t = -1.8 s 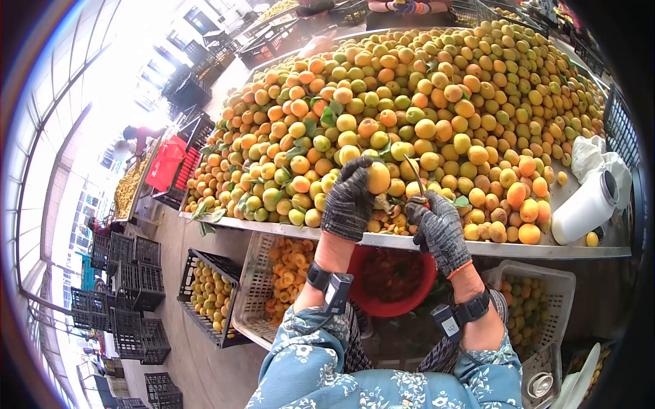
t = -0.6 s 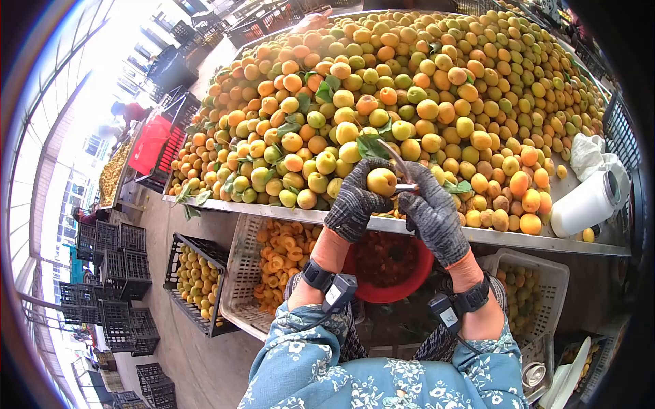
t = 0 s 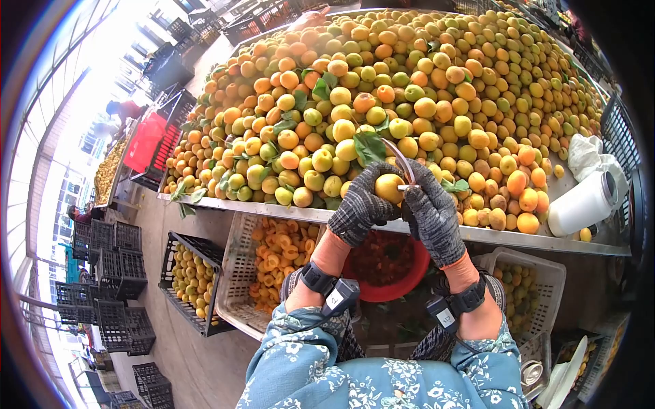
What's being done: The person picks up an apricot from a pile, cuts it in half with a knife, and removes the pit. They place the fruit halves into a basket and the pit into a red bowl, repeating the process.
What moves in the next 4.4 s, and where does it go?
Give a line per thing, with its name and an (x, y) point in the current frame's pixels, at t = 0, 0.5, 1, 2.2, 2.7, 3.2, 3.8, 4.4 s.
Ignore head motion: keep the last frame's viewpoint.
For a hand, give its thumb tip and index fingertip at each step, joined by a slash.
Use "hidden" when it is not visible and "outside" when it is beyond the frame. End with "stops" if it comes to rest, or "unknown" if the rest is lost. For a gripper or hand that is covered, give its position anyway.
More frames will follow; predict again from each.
curved knife with red handle: (410, 183) (409, 185) (401, 192) (420, 185) (421, 188) (401, 191) (398, 195) (398, 189)
yellow-orange apricot: (389, 188) (391, 192) (389, 200) (395, 191) (389, 184) (367, 174) (375, 175) (378, 173)
left hand: (407, 212)/(400, 173) (409, 213)/(400, 176) (406, 208)/(401, 187) (411, 215)/(406, 176) (412, 205)/(399, 166) (366, 181)/(375, 156) (367, 173)/(392, 162) (370, 168)/(381, 158)
right hand: (408, 186)/(403, 169) (405, 192)/(409, 165) (395, 201)/(398, 174) (415, 190)/(412, 193) (432, 185)/(414, 205) (399, 208)/(398, 198) (394, 206)/(395, 194) (395, 205)/(397, 192)

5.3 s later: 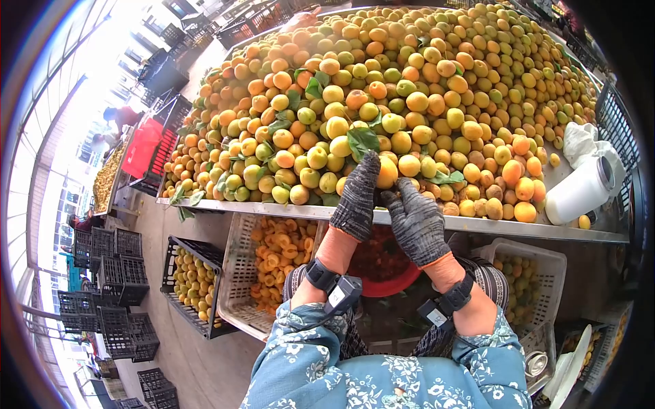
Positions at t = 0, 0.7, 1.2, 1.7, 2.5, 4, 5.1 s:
curved knife with red handle: (395, 188) (382, 182) (417, 164) (456, 159) (441, 163) (508, 154) (438, 160)
yellow-orange apricot: (384, 172) (374, 171) (398, 188) (410, 177) (405, 182) (438, 216) (408, 183)
left hand: (367, 156)/(378, 154) (362, 156)/(376, 158) (387, 168)/(399, 171) (380, 176)/(399, 165) (390, 177)/(393, 176) (440, 233)/(446, 202) (419, 196)/(414, 173)
right hand: (389, 196)/(396, 185) (381, 196)/(373, 193) (398, 188)/(403, 165) (445, 171)/(426, 151) (422, 180)/(414, 162) (496, 149)/(481, 139) (421, 166)/(426, 165)

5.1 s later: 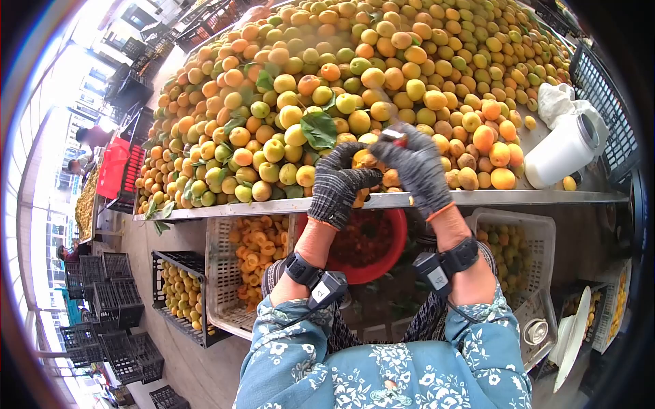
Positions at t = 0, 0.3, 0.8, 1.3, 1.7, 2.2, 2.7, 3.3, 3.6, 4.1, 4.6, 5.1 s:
curved knife with red handle: (394, 134) (373, 143) (393, 137) (423, 125) (458, 121) (457, 132) (427, 131) (357, 145) (348, 150) (349, 156) (352, 153) (373, 144)
yellow-orange apricot: (366, 164) (356, 163) (339, 160) hidden hidden hidden hidden hidden hidden hidden hidden hidden
yellow apricot: (372, 78) (372, 78) (372, 78) (372, 78) (372, 78) (377, 74) (366, 100) (322, 150) (332, 160) (340, 167) (346, 173) (322, 152)
left hand: (380, 176)/(372, 151) (373, 177)/(364, 152) (351, 175)/(337, 146) (229, 224)/(218, 208) (341, 127)/(338, 116) (390, 85)/(373, 64) (379, 119)/(363, 78) (347, 174)/(328, 127) (357, 179)/(335, 138) (358, 185)/(341, 151) (353, 181)/(339, 157) (342, 169)/(329, 133)
right hand: (374, 143)/(381, 141) (358, 163)/(371, 143) (386, 141)/(390, 137) (403, 137)/(408, 136) (439, 121)/(439, 124) (440, 132)/(437, 134) (421, 136)/(414, 137) (353, 151)/(346, 146) (343, 156)/(339, 139) (345, 163)/(344, 137) (352, 175)/(349, 154) (373, 149)/(362, 151)

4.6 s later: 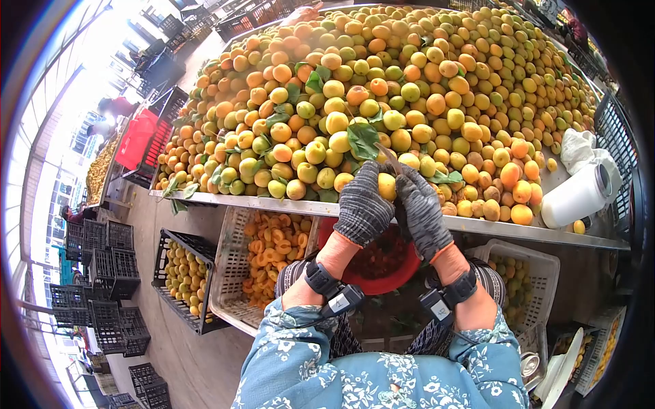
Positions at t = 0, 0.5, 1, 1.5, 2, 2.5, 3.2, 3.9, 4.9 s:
curved knife with red handle: (398, 170) (421, 166) (397, 179) (397, 180) (399, 175) (402, 174) (409, 179) (400, 184) (393, 179)
yellow apricot: (386, 187) (372, 164) (373, 160) (378, 168) (387, 164) (383, 155) (397, 166) (392, 172) (384, 167)
left hand: (392, 196)/(383, 171) (390, 183)/(381, 147) (375, 167)/(375, 144) (379, 171)/(382, 150) (375, 159)/(391, 155) (372, 151)/(389, 149) (397, 162)/(401, 157) (383, 153)/(391, 155) (374, 151)/(393, 157)
right hand: (395, 190)/(395, 170) (421, 170)/(409, 170) (394, 194)/(394, 181) (391, 195)/(395, 177) (392, 190)/(397, 176) (398, 193)/(401, 177) (401, 187)/(406, 179) (395, 194)/(403, 182) (385, 188)/(383, 176)

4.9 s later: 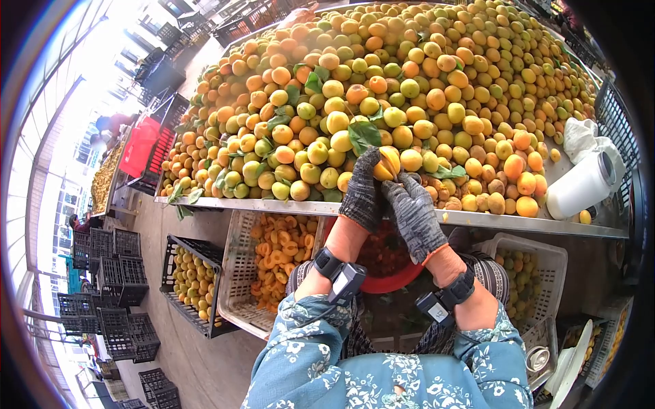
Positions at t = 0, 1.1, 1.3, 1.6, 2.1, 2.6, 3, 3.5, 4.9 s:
curved knife with red handle: (395, 176) (460, 154) (461, 154) (468, 149) (509, 144) (498, 149) (499, 145) (500, 145) (491, 145)
yellow apricot: (386, 164) (387, 165) (389, 165) (397, 172) (436, 201) (442, 207) (438, 204) (436, 198) hidden
left hand: (375, 148)/(394, 154) (382, 156)/(398, 154) (372, 154)/(389, 152) (378, 153)/(408, 160) (422, 175)/(443, 188) (437, 189)/(447, 192) (429, 179)/(443, 190) (430, 177)/(441, 185) (286, 173)/(277, 162)
right hand: (388, 185)/(385, 173) (439, 166)/(434, 151) (438, 166)/(432, 149) (445, 153)/(436, 144) (495, 136)/(486, 137) (471, 147)/(476, 140) (485, 135)/(478, 146) (491, 134)/(483, 143) (470, 143)/(472, 142)

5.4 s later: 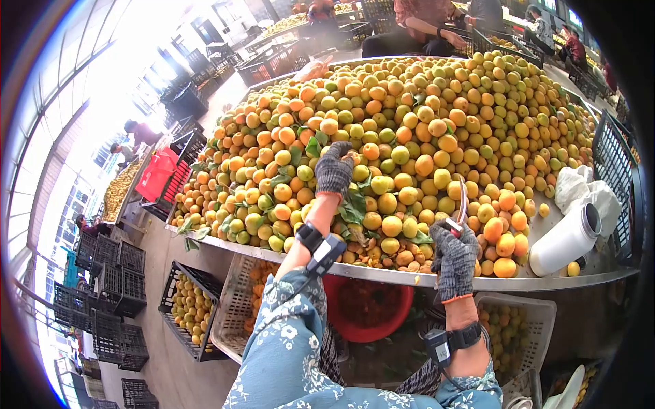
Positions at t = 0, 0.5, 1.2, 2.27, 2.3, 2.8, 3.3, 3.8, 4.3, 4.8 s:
curved knife with red handle: (455, 225) (451, 226) (432, 229) (408, 235) (408, 234) (408, 237) (415, 236) (412, 237) (410, 225) (417, 219)
deep orange apricot: hidden hidden hidden hidden hidden hidden (314, 140) (333, 176) (358, 225) (369, 240)
pale orange apricot: (329, 127) (329, 127) (329, 127) (329, 127) (329, 127) (329, 127) hidden hidden hidden (377, 201)
left hand: (354, 156)/(350, 147) (356, 164)/(341, 153) (336, 150)/(325, 138) (312, 139)/(304, 127) (314, 138)/(304, 125) (322, 144)/(312, 136) (314, 124)/(310, 118) (328, 162)/(317, 152) (359, 203)/(365, 193) (380, 213)/(375, 187)
right hand: (435, 225)/(437, 223) (429, 228)/(433, 227) (412, 231)/(414, 229) (389, 241)/(392, 237) (389, 240)/(392, 237) (388, 244)/(391, 239) (395, 246)/(398, 241) (393, 243)/(396, 240) (392, 232)/(396, 230) (401, 223)/(404, 219)

